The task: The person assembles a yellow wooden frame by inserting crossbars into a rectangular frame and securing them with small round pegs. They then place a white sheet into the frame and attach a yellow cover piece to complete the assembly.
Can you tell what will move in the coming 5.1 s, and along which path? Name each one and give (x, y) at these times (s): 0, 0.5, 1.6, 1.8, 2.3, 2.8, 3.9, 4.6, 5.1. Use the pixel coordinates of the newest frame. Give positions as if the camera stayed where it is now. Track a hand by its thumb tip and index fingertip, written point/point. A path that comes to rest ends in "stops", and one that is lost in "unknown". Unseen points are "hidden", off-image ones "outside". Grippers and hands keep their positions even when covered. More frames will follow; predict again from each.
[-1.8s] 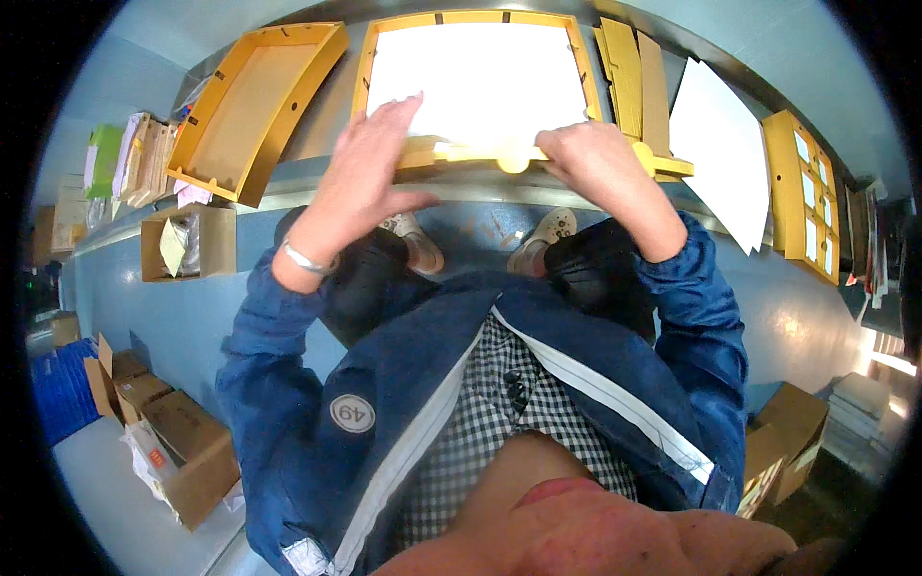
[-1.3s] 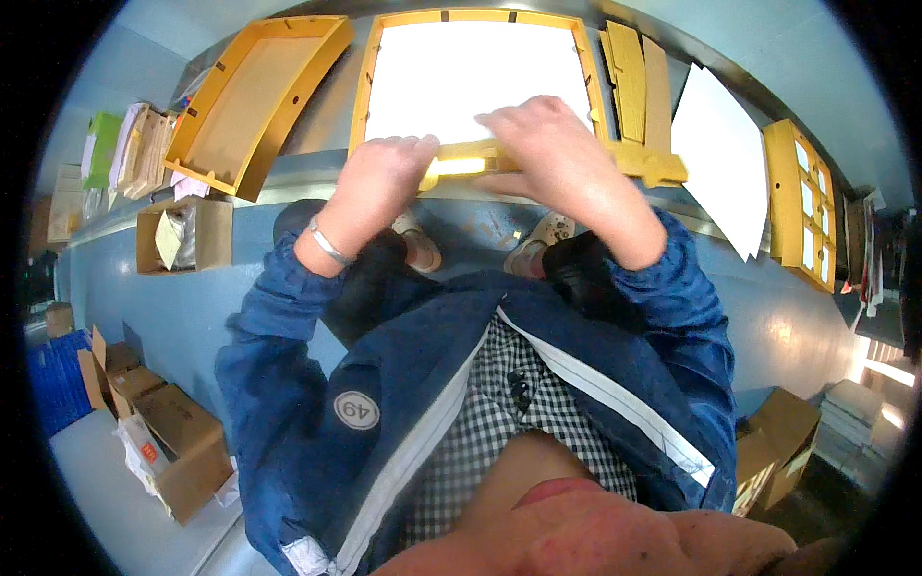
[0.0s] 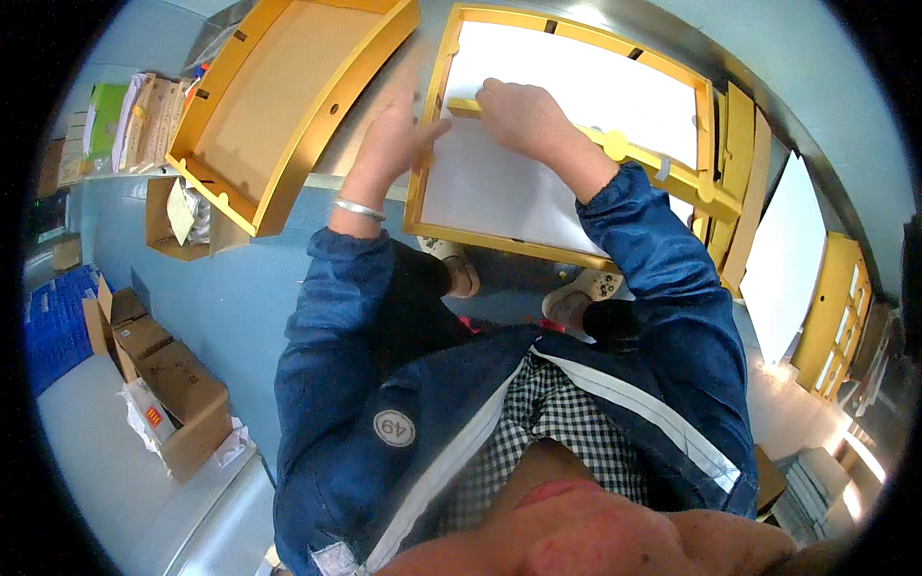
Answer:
yellow box tray with white lining: (565, 141) (567, 134) (578, 135) (593, 141) (616, 149) (615, 149) (609, 172) (631, 202) (711, 286)
long folded gold divider: (612, 147) (598, 126) (686, 188) (719, 204) (710, 211) (688, 201) (715, 242) stops
long flat gold strip with brown back: (749, 199) (749, 199) (749, 199) (749, 199) (749, 199) (749, 199) (759, 210) (778, 246) (778, 246)
left hand: (445, 122)/(426, 79) (441, 116)/(430, 104) (696, 191)/(709, 164) (694, 176)/(695, 163) (674, 164)/(671, 156) (674, 156)/(667, 146) (387, 99)/(385, 96) (400, 166)/(385, 162) (421, 175)/(378, 159)
right hand: (492, 109)/(498, 106) (475, 109)/(472, 98) (680, 216)/(692, 197) (681, 215)/(691, 197) (679, 214)/(688, 193) (681, 210)/(686, 200) (749, 228)/(749, 222) (703, 212)/(738, 204) (732, 240)/(759, 221)

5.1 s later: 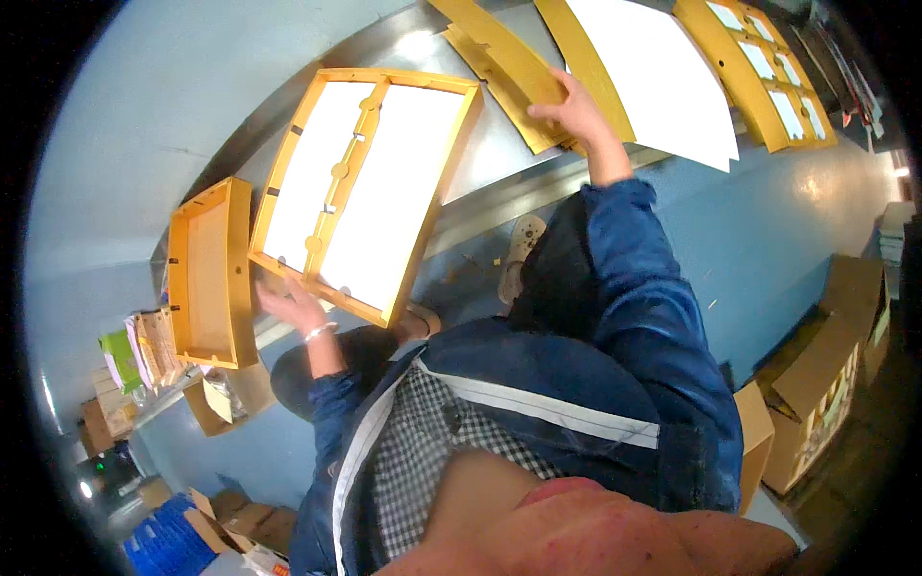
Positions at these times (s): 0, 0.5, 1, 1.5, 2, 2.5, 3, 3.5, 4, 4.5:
yellow box tray with white lining: (363, 187) (363, 187) (363, 187) (363, 187) (360, 188) (354, 234) (354, 234) (365, 215) (258, 355) (258, 355)
short gold divider strip: (504, 58) (328, 216) (336, 224) (259, 266) (275, 212) (279, 256) (408, 125) (496, 152) (374, 197) (348, 220)
short gold divider strip: (504, 58) (305, 246) (303, 282) (250, 284) (267, 219) (259, 275) (387, 145) (479, 166) (336, 238) (312, 260)
left hand: (286, 275)/(256, 284) (349, 221)/(359, 201) (390, 263)/(392, 245) (248, 257)/(254, 244) (264, 201)/(265, 205) (261, 248)/(270, 239) (323, 275)/(300, 278) (314, 246)/(304, 236) (378, 250)/(400, 241) (363, 263)/(370, 239)
right hand: (532, 111)/(548, 73) (441, 295)/(433, 214) (406, 241)/(408, 240) (480, 230)/(489, 222) (430, 223)/(448, 186) (379, 205)/(395, 156) (419, 159)/(429, 140) (505, 173)/(504, 163) (404, 232)/(415, 194) (393, 270)/(376, 205)

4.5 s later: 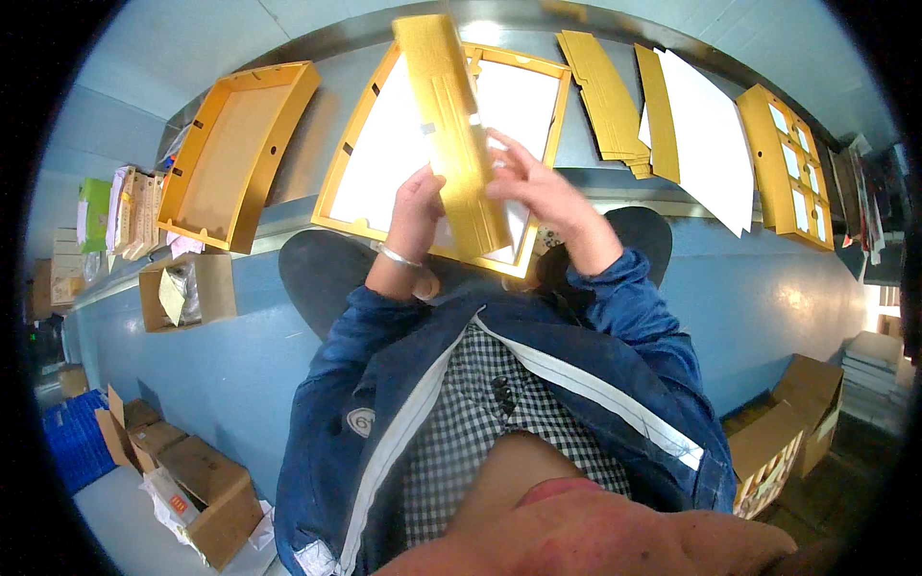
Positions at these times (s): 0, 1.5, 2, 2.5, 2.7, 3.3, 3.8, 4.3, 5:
short gold divider strip: (454, 132) (436, 138) (472, 137) (474, 165) (468, 183) (461, 160) (452, 175) (474, 190) (436, 204)
short gold divider strip: (458, 130) (493, 91) stops
left hand: (444, 178)/(454, 163) (434, 183)/(438, 150) (476, 213)/(481, 192) (442, 156)/(452, 131) (430, 173)/(448, 144) (369, 180)/(349, 172) (381, 212)/(368, 208) (376, 214)/(367, 207) (352, 218)/(348, 204)
right hand: (490, 188)/(486, 132) (487, 163)/(463, 164) (499, 90)/(487, 93) (488, 110)/(474, 119) (462, 131)/(445, 142) (480, 171)/(485, 164) (510, 192)/(492, 131) (511, 178)/(518, 181) (551, 208)/(557, 199)

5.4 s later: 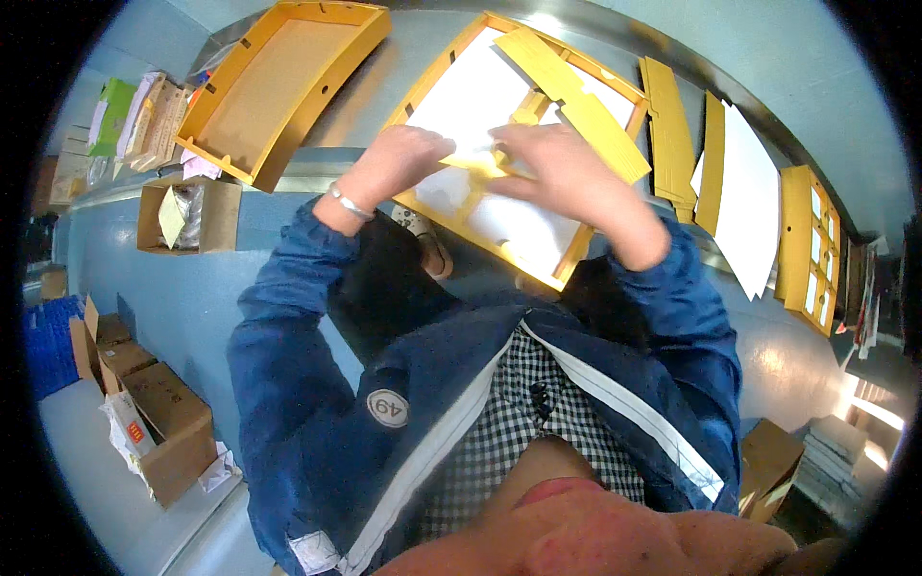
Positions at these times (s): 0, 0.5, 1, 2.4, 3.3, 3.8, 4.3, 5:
short gold divider strip: (511, 173) (504, 138) (501, 136) (496, 142) (502, 142) (513, 149) (513, 149) (555, 156)
left hand: (441, 162)/(443, 152) (396, 118)/(387, 96) (406, 122)/(395, 126) (493, 166)/(483, 154) (492, 162)/(478, 152) (574, 215)/(580, 203) (559, 206)/(563, 199) (521, 164)/(528, 121)
right hand: (500, 182)/(501, 141) (456, 120)/(457, 119) (441, 120)/(444, 119) (516, 160)/(517, 151) (527, 161)/(529, 146) (552, 244)/(584, 208) (546, 237)/(575, 196) (586, 225)/(614, 190)

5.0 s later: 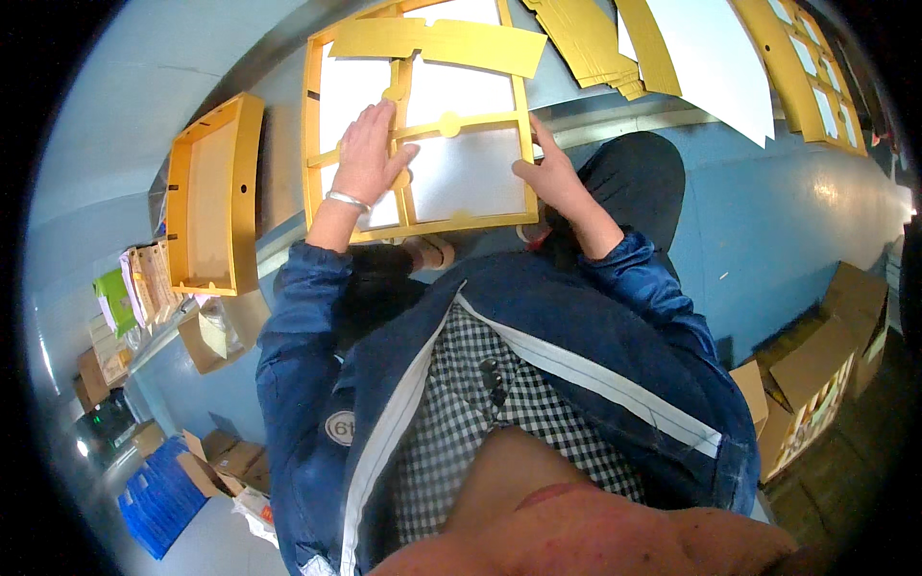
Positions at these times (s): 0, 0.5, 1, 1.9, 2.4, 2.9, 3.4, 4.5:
short gold divider strip: (438, 42) (441, 41) (377, 28) (450, 97) (439, 117) (402, 104) (437, 132) (433, 129)
left hand: (417, 147)/(398, 105) (421, 143)/(389, 108) (415, 127)/(396, 107) (411, 177)/(423, 169) (380, 138)/(394, 107) (363, 132)/(354, 104) (348, 181)/(285, 151) (319, 218)/(315, 203)
right hand: (517, 163)/(528, 111) (521, 85)/(537, 49) (468, 86)/(460, 24) (467, 78)/(448, 64) (441, 91)/(418, 84) (414, 160)/(434, 64) (467, 161)/(462, 147) (533, 113)/(506, 64)

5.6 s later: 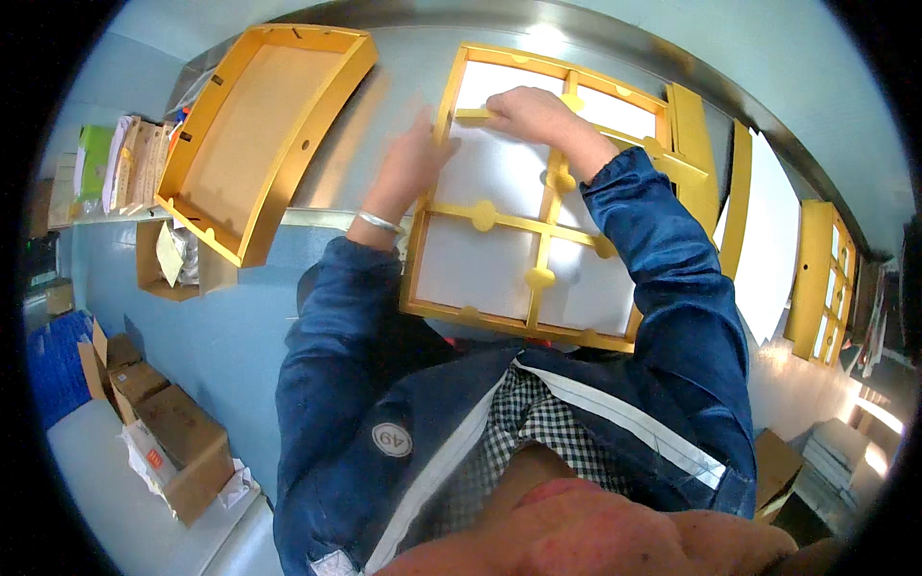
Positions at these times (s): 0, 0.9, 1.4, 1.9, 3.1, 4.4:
short gold divider strip: (583, 130) (561, 136) stops
left hand: (450, 137)/(434, 115) (470, 133)/(461, 122) (564, 163)/(545, 161) (561, 163)/(542, 163) (629, 165)/(635, 158) (630, 164)/(629, 158)
right hand: (490, 121)/(500, 117) (571, 123)/(587, 100) (576, 144)/(577, 137) (577, 146)/(566, 139) (643, 210)/(665, 177) (640, 216)/(650, 182)

